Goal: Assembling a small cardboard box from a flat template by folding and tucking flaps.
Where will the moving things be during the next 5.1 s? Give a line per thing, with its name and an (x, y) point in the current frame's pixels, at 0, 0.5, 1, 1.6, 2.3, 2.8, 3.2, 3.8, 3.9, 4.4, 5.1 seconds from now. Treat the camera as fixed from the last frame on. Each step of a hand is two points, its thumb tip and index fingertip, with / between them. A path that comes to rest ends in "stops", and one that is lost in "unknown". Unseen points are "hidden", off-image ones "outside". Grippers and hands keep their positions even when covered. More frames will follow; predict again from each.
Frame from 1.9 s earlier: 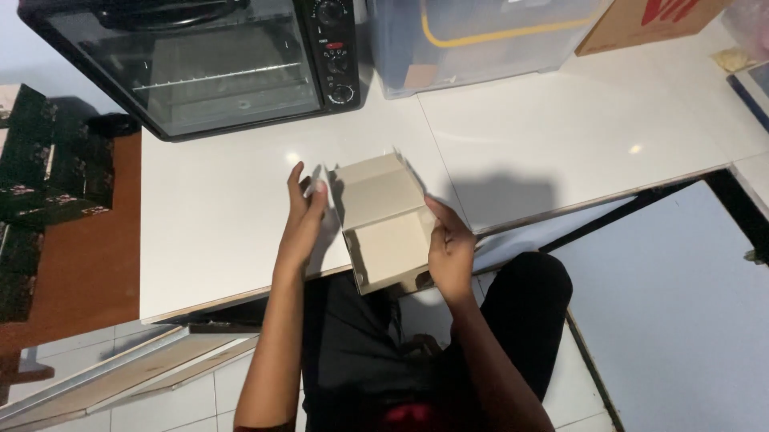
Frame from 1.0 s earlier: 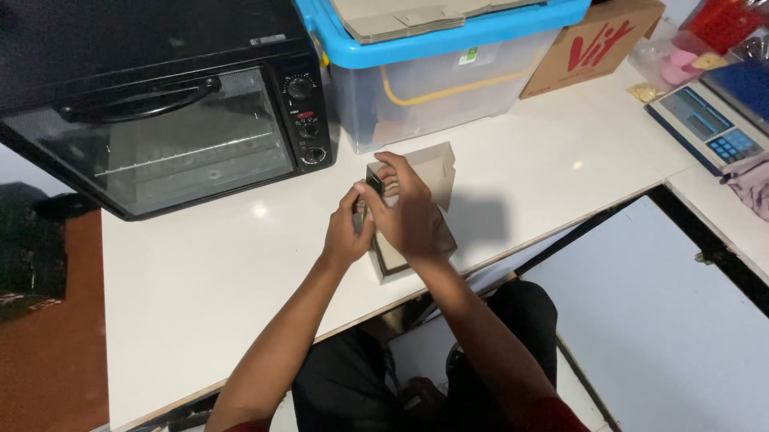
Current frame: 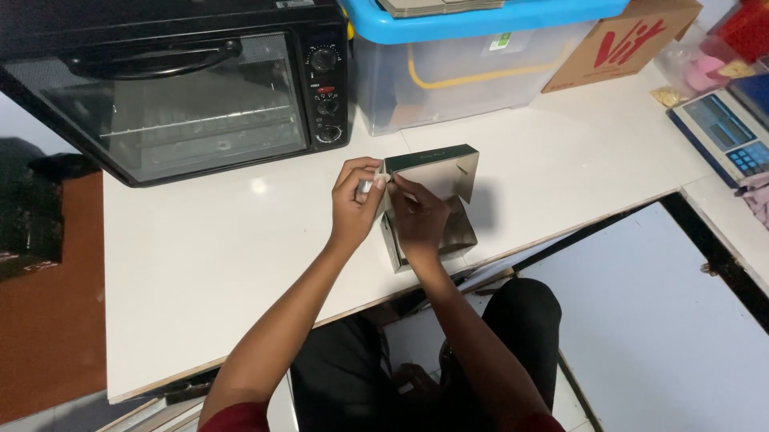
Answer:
small green printed cardboard box: (429, 206) (432, 210) (435, 214) (431, 219) (403, 219) (411, 212) (408, 210) (408, 209) (407, 210) (422, 213) (430, 215)
left hand: (382, 177)/(383, 183) (384, 178)/(386, 186) (384, 188)/(396, 181) (383, 186)/(381, 172) (373, 169)/(370, 162) (449, 217)/(450, 210) (441, 228)/(446, 217) (439, 242)/(440, 228) (440, 242)/(440, 226) (441, 261)/(451, 233) (402, 206)/(408, 178)
right hand: (389, 186)/(393, 175) (396, 187)/(395, 176) (391, 192)/(400, 186) (393, 191)/(395, 188) (442, 218)/(458, 185) (447, 222)/(466, 186) (459, 234)/(466, 227) (446, 245)/(455, 239) (443, 245)/(457, 234) (439, 237)/(462, 199) (466, 209)/(483, 169)

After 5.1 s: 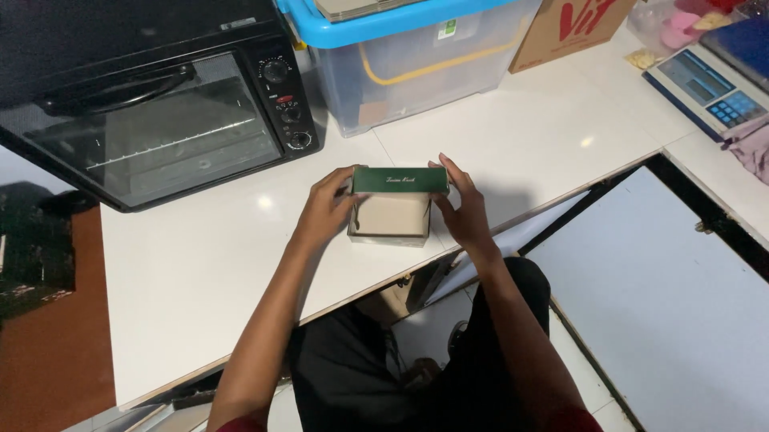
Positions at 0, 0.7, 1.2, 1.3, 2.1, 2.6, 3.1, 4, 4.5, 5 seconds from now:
small green printed cardboard box: (394, 205) (398, 204) (392, 199) (389, 196) (389, 189) (382, 183) (365, 172) (352, 175) (177, 251) (4, 338)
left hand: (366, 200)/(368, 172) (366, 212)/(364, 176) (381, 235)/(363, 173) (379, 232)/(362, 176) (369, 199)/(342, 154) (353, 196)/(354, 169) (388, 217)/(350, 157) (382, 210)/(342, 169) (225, 278)/(149, 251) (62, 329)/outside
right hand: (430, 196)/(438, 154) (417, 211)/(436, 164) (431, 203)/(428, 161) (421, 218)/(425, 162) (429, 204)/(432, 172) (393, 218)/(423, 172) (400, 216)/(416, 183) (405, 213)/(413, 184) (398, 224)/(399, 200) (391, 219)/(389, 203)

